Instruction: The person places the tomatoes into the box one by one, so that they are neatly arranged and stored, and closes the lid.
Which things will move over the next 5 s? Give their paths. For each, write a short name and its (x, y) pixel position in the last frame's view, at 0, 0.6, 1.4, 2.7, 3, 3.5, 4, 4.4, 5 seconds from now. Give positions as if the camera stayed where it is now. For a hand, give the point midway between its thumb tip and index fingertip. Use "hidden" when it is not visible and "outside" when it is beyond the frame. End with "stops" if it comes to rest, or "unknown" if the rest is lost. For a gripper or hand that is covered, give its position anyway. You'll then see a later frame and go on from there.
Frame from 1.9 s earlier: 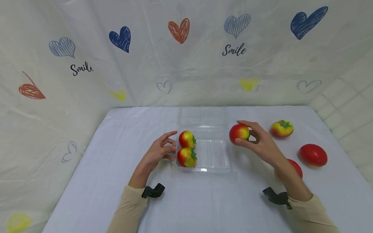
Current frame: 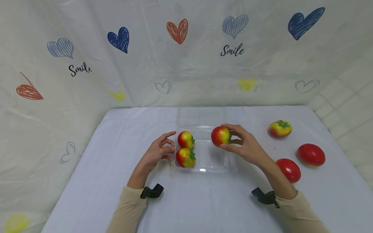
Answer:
red and yellow tomato: (221, 137) (216, 138) (209, 141) (203, 141) stops
right hand: (227, 137) (222, 139) (215, 140) (209, 141) (208, 142) (209, 141) (209, 140) (209, 140) (213, 138)

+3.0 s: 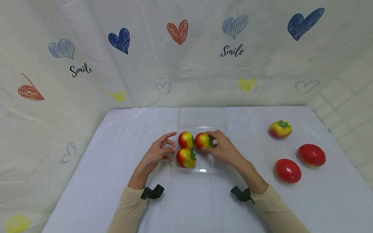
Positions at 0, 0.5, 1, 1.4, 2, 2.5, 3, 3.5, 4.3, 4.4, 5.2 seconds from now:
right hand: (208, 142) (209, 141) (209, 140) (209, 140) (214, 138) (223, 132) (234, 129) (244, 128) (258, 124) (260, 123) (269, 121)

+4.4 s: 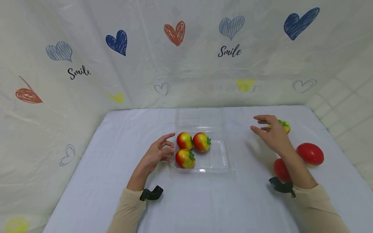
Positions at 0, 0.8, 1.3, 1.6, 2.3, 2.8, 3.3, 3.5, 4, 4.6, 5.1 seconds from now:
red and yellow tomato: (283, 127) (283, 127) (283, 127) (277, 127) (274, 126) (273, 127) (274, 129) (271, 128) (261, 127) (251, 127) (244, 127)
right hand: (258, 123) (267, 121) (273, 120) (278, 120) (279, 126) (280, 126) (280, 129) (277, 127) (265, 125) (256, 124) (250, 125)

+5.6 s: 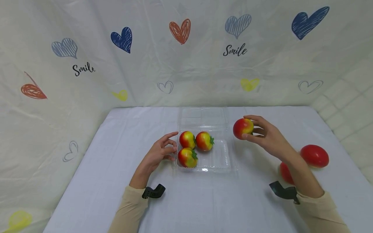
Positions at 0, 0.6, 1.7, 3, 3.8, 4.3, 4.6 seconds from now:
red and yellow tomato: (243, 129) (235, 133) (224, 144) (213, 155) (208, 155) (206, 157) (205, 158)
right hand: (249, 127) (241, 132) (229, 142) (218, 155) (213, 156) stops

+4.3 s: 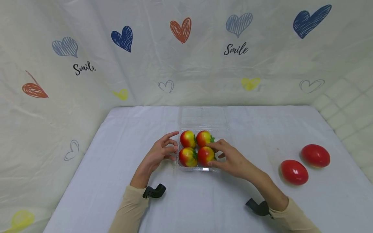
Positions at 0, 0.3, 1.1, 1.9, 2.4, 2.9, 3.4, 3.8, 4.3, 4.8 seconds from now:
right hand: (212, 156) (212, 157) (220, 150) (243, 140) (261, 133) (276, 130) (287, 131) (296, 132) (310, 132) (323, 136)

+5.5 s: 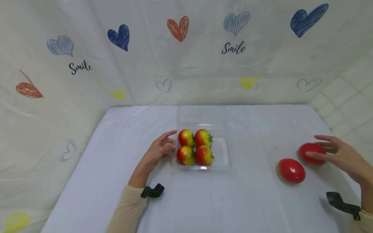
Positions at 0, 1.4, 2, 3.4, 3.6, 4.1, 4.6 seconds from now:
red and yellow tomato: (312, 154) (300, 139) (290, 135) (265, 129) (261, 130) (251, 131) (244, 130)
right hand: (321, 145) (303, 136) (296, 133) (267, 126) (262, 126) (252, 129) (247, 127)

